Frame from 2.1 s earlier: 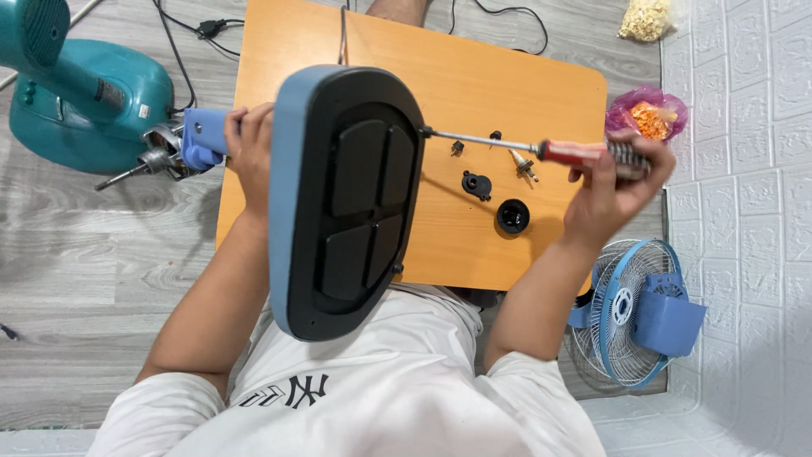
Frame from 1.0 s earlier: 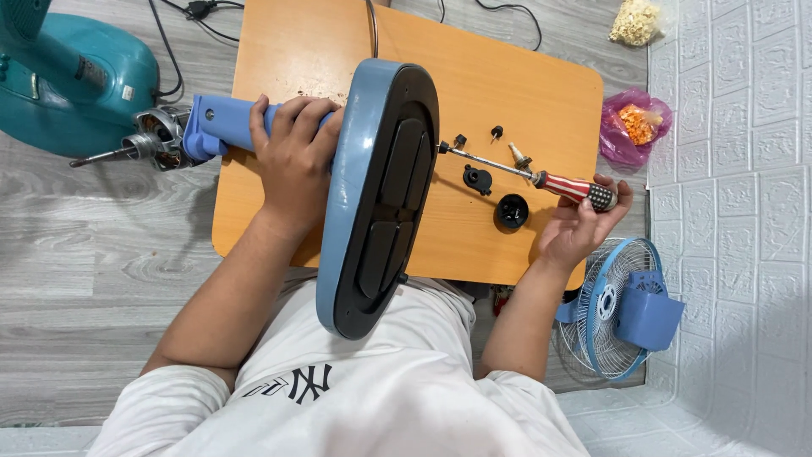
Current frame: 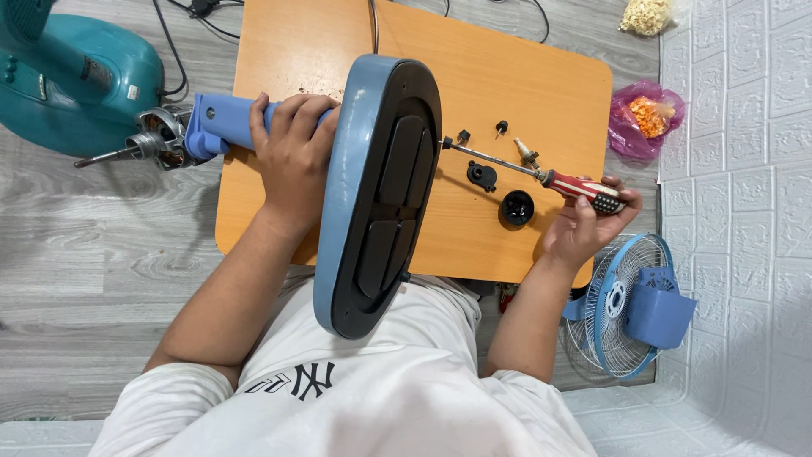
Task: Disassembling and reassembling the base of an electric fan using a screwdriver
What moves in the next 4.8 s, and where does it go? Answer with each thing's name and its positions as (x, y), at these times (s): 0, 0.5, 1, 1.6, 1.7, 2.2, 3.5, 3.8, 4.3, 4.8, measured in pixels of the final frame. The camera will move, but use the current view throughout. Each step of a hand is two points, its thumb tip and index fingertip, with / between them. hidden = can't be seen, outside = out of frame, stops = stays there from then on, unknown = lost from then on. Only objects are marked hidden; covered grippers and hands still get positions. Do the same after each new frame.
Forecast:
screwdriver with stars-and-stripes handle: (549, 179) (547, 212) (560, 231) (549, 227) (548, 226) (567, 239) stops
small black rubber foot with screw: (447, 142) (447, 143) (446, 140) (447, 141) (447, 141) (449, 135) (457, 139) (476, 138) (474, 147) (475, 159)
right hand: (585, 194)/(626, 193) (607, 195)/(638, 182) (624, 209)/(640, 194) (575, 187)/(607, 179) (573, 186)/(605, 176) (532, 153)/(542, 134) (451, 145)/(455, 130) (474, 146)/(475, 127) (471, 156)/(474, 135) (505, 133)/(509, 117)

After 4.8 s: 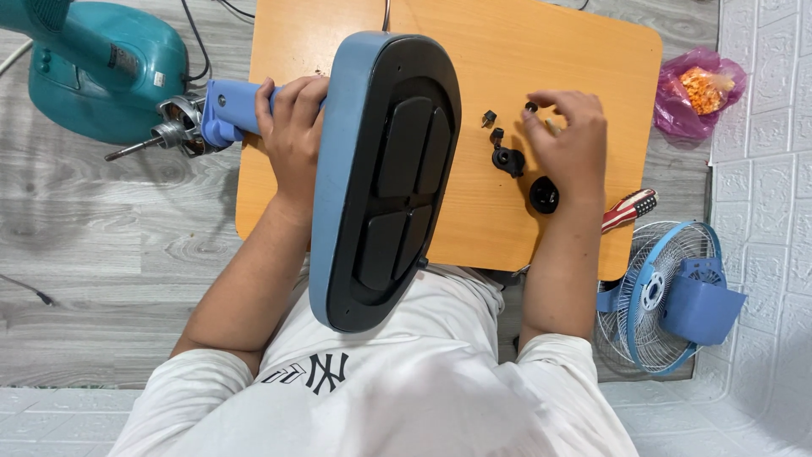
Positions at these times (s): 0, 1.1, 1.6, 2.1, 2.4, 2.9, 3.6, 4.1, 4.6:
blue fan body with black-bottomed base: (362, 166) (358, 161) (364, 157) (370, 153) (372, 151) stops
screwdriver with stars-and-stripes handle: (604, 225) (604, 225) (593, 246) (634, 277) (586, 279) (574, 253) (550, 257) (545, 269) (541, 274)
small black rubber foot with screw: (422, 263) (424, 262) (425, 264) (430, 256) (433, 250) (438, 247) (439, 239) stops
left hand: (352, 106)/(350, 89) (349, 109)/(349, 86) (357, 108)/(354, 83) (353, 102)/(350, 73) (352, 96)/(349, 71) (360, 91)/(350, 68) (358, 89)/(349, 66) (348, 89)/(343, 61) (345, 89)/(339, 66)
right hand: (527, 115)/(531, 98) (662, 231)/(658, 186) (628, 237)/(634, 212) (652, 252)/(689, 253) (622, 297)/(650, 267) (651, 241)/(667, 230) (624, 250)/(653, 242) (604, 295)/(643, 282) (594, 296)/(646, 271)

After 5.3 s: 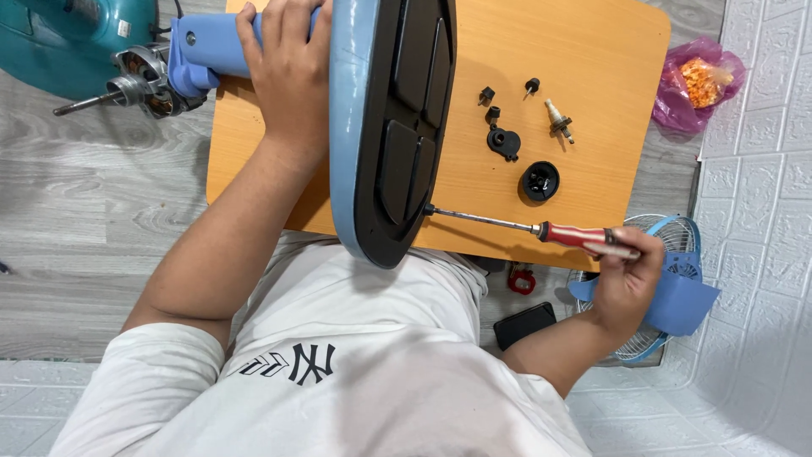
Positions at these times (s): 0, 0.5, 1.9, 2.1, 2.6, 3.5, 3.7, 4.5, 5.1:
right hand: (610, 255)/(622, 238) (638, 228)/(622, 203) (606, 266)/(626, 272) (642, 253)/(646, 231) (638, 248)/(624, 224) (624, 254)/(633, 237) (632, 270)/(636, 264) (603, 243)/(664, 224) (608, 235)/(648, 215)

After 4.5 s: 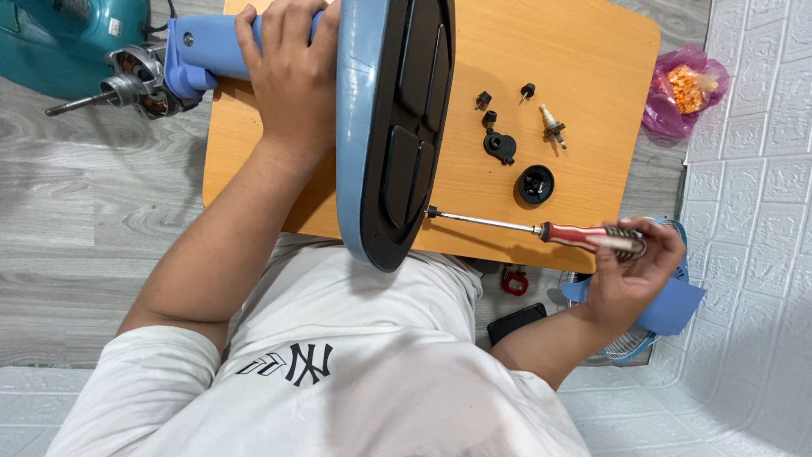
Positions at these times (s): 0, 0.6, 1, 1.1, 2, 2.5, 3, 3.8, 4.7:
screwdriver with stars-and-stripes handle: (546, 232) (543, 234) (543, 231) (544, 232) (595, 242) (581, 227) (570, 223) (567, 212) (567, 212)
small black rubber foot with screw: (433, 212) (431, 214) (432, 214) (433, 213) (432, 212) (433, 213) (434, 213) (437, 210) (480, 191)
right hand: (594, 246)/(653, 227) (600, 238)/(638, 218) (594, 242)/(634, 220) (594, 239)/(628, 223) (657, 244)/(706, 234) (624, 196)/(647, 190) (615, 182)/(630, 181) (435, 223)/(442, 205) (479, 200)/(489, 180)

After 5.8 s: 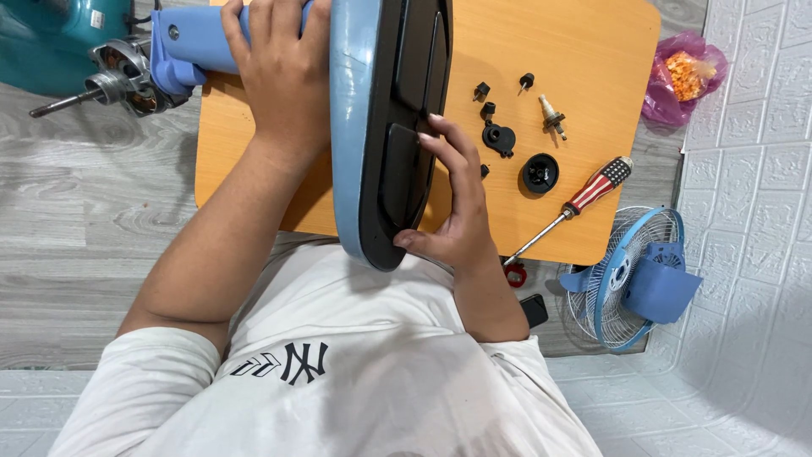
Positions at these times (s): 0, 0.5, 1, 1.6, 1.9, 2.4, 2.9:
screwdriver with stars-and-stripes handle: (567, 212) (567, 212) (567, 212) (567, 212) (567, 212) (567, 212) (593, 236)
right hand: (387, 241)/(419, 140) (387, 215)/(433, 130) (428, 190)/(486, 150) (363, 288)/(396, 192) (395, 206)/(418, 113) (597, 163)/(648, 151) (636, 218)/(686, 194)

